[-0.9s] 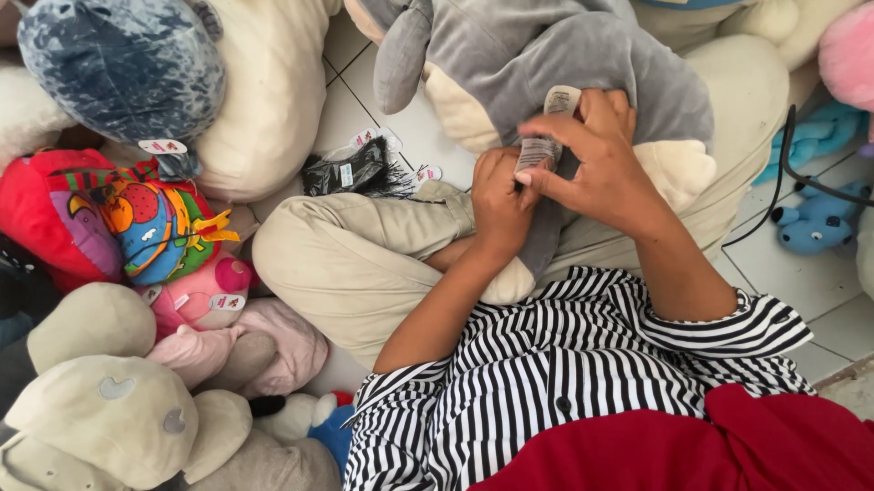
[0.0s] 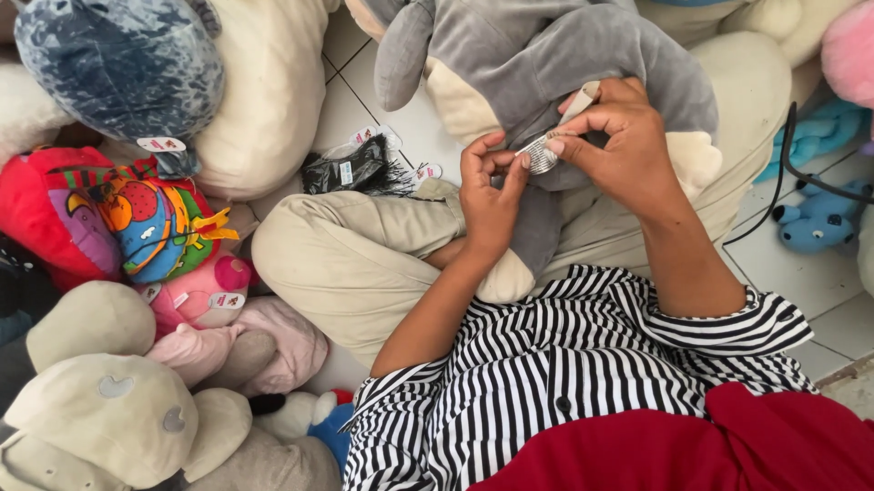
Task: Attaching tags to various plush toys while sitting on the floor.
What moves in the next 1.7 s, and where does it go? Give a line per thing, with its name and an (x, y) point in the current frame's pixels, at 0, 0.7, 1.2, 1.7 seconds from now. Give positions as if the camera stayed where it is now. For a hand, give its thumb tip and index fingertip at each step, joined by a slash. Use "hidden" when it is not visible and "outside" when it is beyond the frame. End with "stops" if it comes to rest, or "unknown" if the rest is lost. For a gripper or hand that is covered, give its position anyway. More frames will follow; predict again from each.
left hand: (522, 159)/(500, 137) (530, 164)/(538, 168) (533, 160)/(516, 184) (539, 159)/(538, 150)
right hand: (544, 139)/(553, 132) (559, 111)/(558, 121) (546, 169)/(540, 128) (548, 144)/(561, 148)

